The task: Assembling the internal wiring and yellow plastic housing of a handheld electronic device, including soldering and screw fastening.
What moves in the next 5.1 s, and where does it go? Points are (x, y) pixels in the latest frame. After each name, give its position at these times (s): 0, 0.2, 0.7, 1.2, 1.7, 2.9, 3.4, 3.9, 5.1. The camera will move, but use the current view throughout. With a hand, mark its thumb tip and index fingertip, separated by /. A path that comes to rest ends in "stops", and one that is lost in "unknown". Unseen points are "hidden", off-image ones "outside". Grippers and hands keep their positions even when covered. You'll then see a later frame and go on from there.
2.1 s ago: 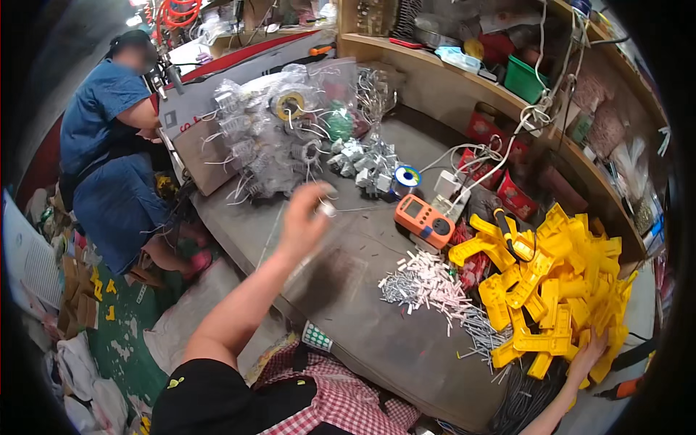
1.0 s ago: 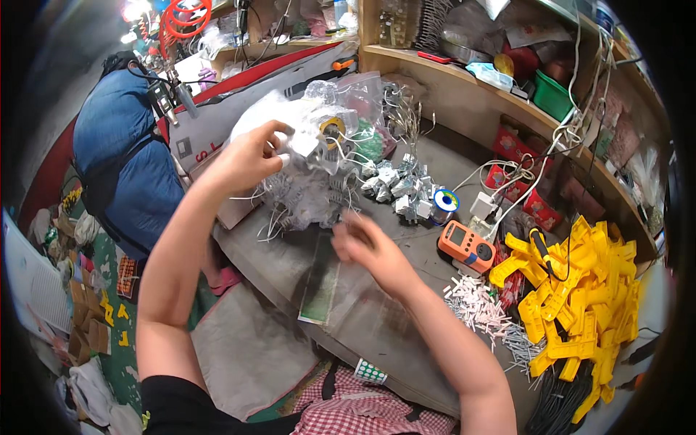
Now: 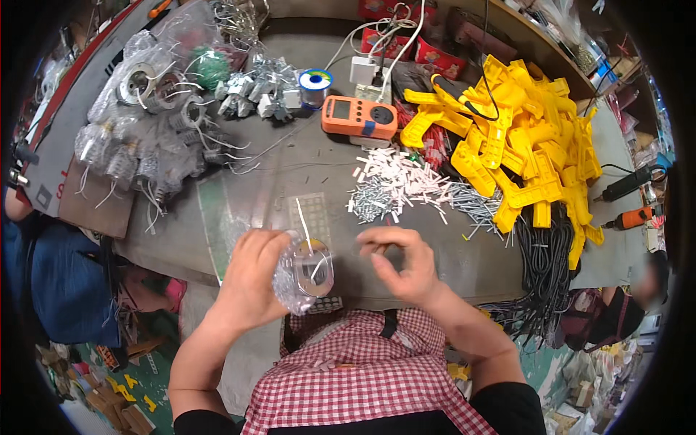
bubble-wrapped metal heating head with round plate: (296, 272) (319, 278) (352, 259) (350, 262) (343, 262) (342, 258) (329, 262) stops
black plastic spacer ring: hidden hidden hidden hidden hidden (446, 255) (403, 263) hidden (420, 262)
yellow plastic pistol-grip housing half: (533, 190) (533, 190) (533, 190) (533, 190) (533, 190) (533, 190) (533, 190) (477, 237) (405, 213)
left hand: (302, 289)/(293, 237) (344, 304)/(371, 264) (388, 284)/(410, 255) (345, 291)/(356, 281) (407, 287)/(419, 253) (414, 269)/(421, 259) (397, 289)/(410, 262) (442, 292)/(430, 222) (401, 243)/(389, 207)
right hand: (370, 262)/(368, 240) (359, 240)/(354, 225) (438, 228)/(432, 218) (434, 269)/(437, 263) (435, 281)/(443, 276) (446, 276)/(454, 242) (465, 242)/(476, 213) (496, 263)/(505, 237) (457, 209)/(453, 204)

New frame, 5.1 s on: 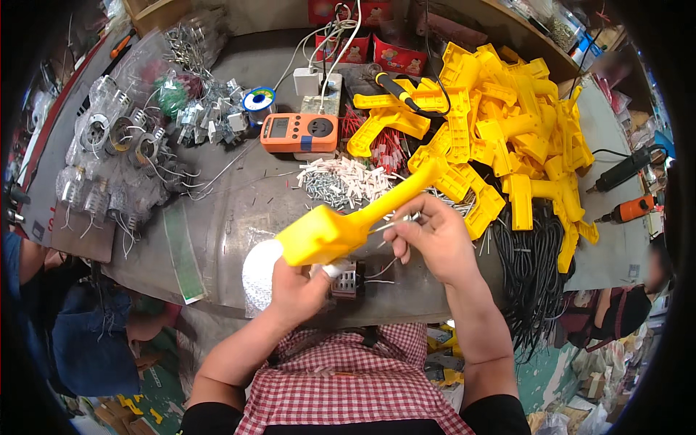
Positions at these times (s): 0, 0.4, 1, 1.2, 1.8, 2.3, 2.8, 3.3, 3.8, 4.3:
black plastic spacer ring: (360, 279) (360, 279) (360, 279) (360, 279) (360, 279) (360, 279) (359, 281) (357, 284) (337, 289) (335, 292)
yellow plastic pistol-grip housing half: (343, 228) (340, 223) (337, 213) (344, 216) (355, 221) (356, 222) (405, 269) (386, 268) (369, 281) (366, 283)
long steel screws: (394, 223) (399, 224) (382, 206) (392, 209) (397, 194) (316, 238) (377, 288) hidden hidden hidden
dark green electric screwdriver: (623, 170) (623, 170) (623, 170) (623, 170) (623, 170) (623, 170) (623, 170) (623, 170) (633, 170) (636, 161)
left hand: (339, 261)/(326, 223) (340, 255)/(335, 219) (346, 245)/(336, 216) (351, 248)/(340, 218) (348, 244)/(335, 224) (347, 244)/(343, 212) (362, 301)/(363, 257) (360, 306)/(358, 258) (350, 308)/(342, 267) (350, 308)/(344, 268)
right hand: (396, 221)/(395, 216) (394, 218)/(391, 212) (393, 207)/(380, 179) (411, 194)/(403, 158) (405, 188)/(409, 185) (404, 241)/(396, 206) (422, 294)/(418, 264) (416, 295)/(406, 261) (602, 166)/(611, 180) (621, 153)/(635, 174)

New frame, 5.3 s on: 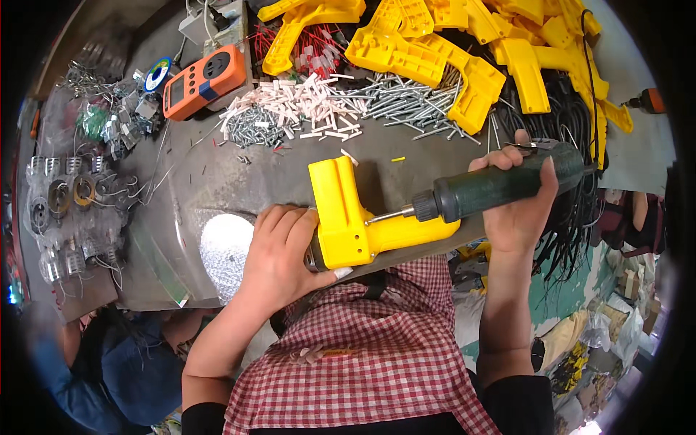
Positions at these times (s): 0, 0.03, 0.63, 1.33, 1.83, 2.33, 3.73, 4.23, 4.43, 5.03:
black plastic spacer ring: (316, 253) (316, 253) (320, 254) (326, 248) (327, 241) (321, 242) (325, 244) (322, 243) (324, 240) (330, 237)
dark green electric screwdriver: (495, 187) (494, 187) (493, 185) (483, 185) (484, 187) (499, 212) (501, 222) (499, 221) (496, 220) (491, 219)
right hand: (551, 161)/(523, 132) (549, 161)/(521, 132) (546, 164)/(519, 132) (535, 164)/(512, 137) (540, 170)/(521, 140) (554, 193)/(533, 157) (555, 205)/(534, 164) (550, 207)/(532, 171) (547, 208)/(530, 174) (542, 207)/(529, 177)

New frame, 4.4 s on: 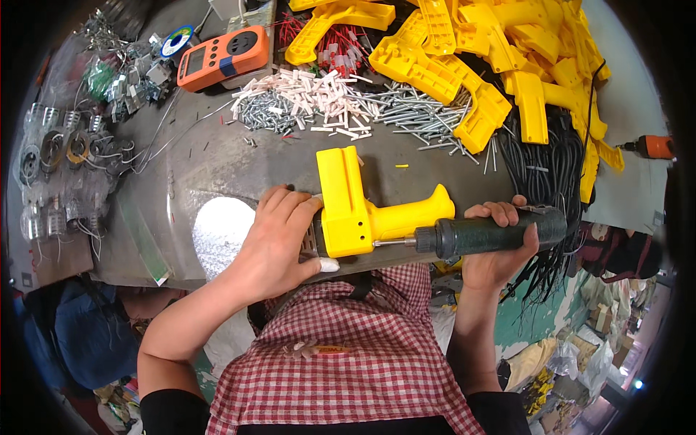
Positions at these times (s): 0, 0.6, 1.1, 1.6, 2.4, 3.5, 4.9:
bubble-wrapped metal heating head with round plate: (231, 233) (232, 234) (230, 233) (256, 231) (231, 221) (244, 218) (209, 228)
black plastic spacer ring: (319, 234) (321, 233) (316, 233) (332, 226) (297, 215) stops
yellow plastic pistol-grip housing half: (359, 215) (361, 213) (356, 212) (374, 205) (337, 217) (338, 225) (333, 226)
dark green electric screwdriver: (487, 235) (487, 232) (480, 237) (615, 118) (589, 117) stops
left hand: (321, 264)/(317, 202) (324, 262)/(323, 200) (322, 261)/(319, 199) (293, 265)/(295, 196) (256, 257)/(266, 223) (252, 295)/(251, 282) (319, 205)/(322, 190)
right hand: (535, 229)/(523, 197) (531, 228)/(522, 200) (528, 238)/(518, 203) (610, 98)/(616, 102) (401, 193)/(401, 179) (255, 292)/(247, 285) (363, 212)/(367, 204)

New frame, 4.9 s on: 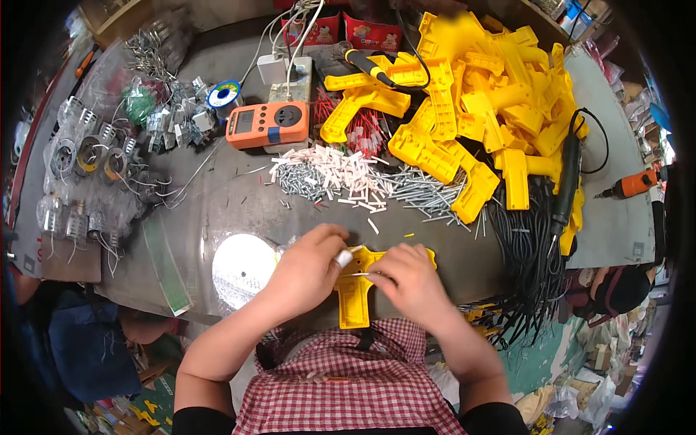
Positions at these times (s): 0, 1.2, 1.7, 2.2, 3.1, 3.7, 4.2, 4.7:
bubble-wrapped metal heating head with round plate: (252, 272) (258, 274) (258, 274) (258, 274) (258, 274) (251, 277) (240, 278) (238, 276)
indicator light with red and black wires: hidden (382, 108) (348, 177) (343, 201) (379, 230) (400, 247) (381, 243) (380, 253)
yellow plastic pistol-grip housing half: (357, 104) (360, 104) (373, 109) stops
left hand: (342, 264)/(345, 251) (379, 178)/(386, 157) (324, 204)/(333, 182) (343, 197)/(357, 185) (281, 345)/(280, 338) (350, 274)/(350, 257) (338, 267)/(338, 257) (339, 267)/(335, 256)
right hand: (378, 271)/(381, 265) (360, 119)/(359, 112) (336, 168)/(333, 150) (362, 214)/(360, 212) (399, 301)/(400, 292) (381, 259)/(380, 250) (373, 266)/(376, 254) (395, 276)/(390, 270)

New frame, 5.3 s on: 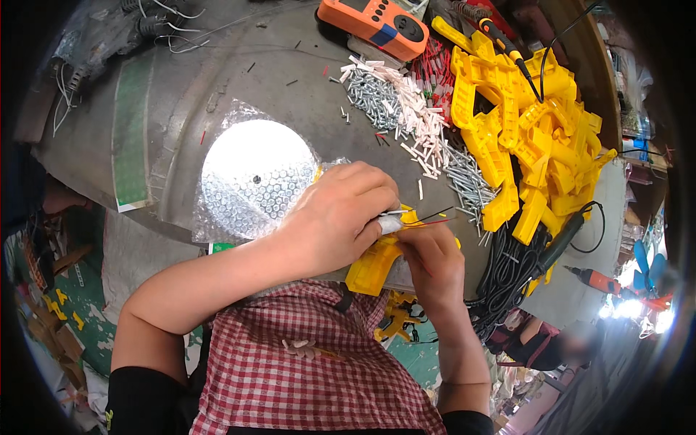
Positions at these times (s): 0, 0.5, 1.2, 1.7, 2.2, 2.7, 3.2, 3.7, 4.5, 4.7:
bubble-wrapped metal heating head with round plate: (266, 183) (277, 187) (371, 267) (295, 237) (340, 211) (283, 191) stops
yellow plastic pistol-grip housing half: (383, 250) (398, 231) (415, 320) (368, 339) (412, 259) (389, 250) stops
indicator light with red and black wires: (424, 221) (424, 204) (315, 356) (309, 386) (370, 239) (388, 215) (381, 222) (387, 223) (402, 226) (397, 210)
left hand: (379, 223)/(389, 207) (376, 238)/(384, 178) (348, 326)/(396, 272) (329, 333)/(358, 303) (379, 237)/(401, 200) (378, 200)/(388, 186) (379, 196)/(386, 181) (379, 201)/(389, 181) (369, 224)/(385, 213) (377, 211)/(390, 197)
right hand: (398, 246)/(405, 239) (432, 235)/(437, 221) (461, 383)/(464, 390) (432, 420)/(407, 431) (456, 259)/(458, 249) (388, 230)/(400, 224) (390, 231)/(402, 225) (394, 239)/(399, 227) (396, 233)/(403, 226) (394, 218)/(400, 213)

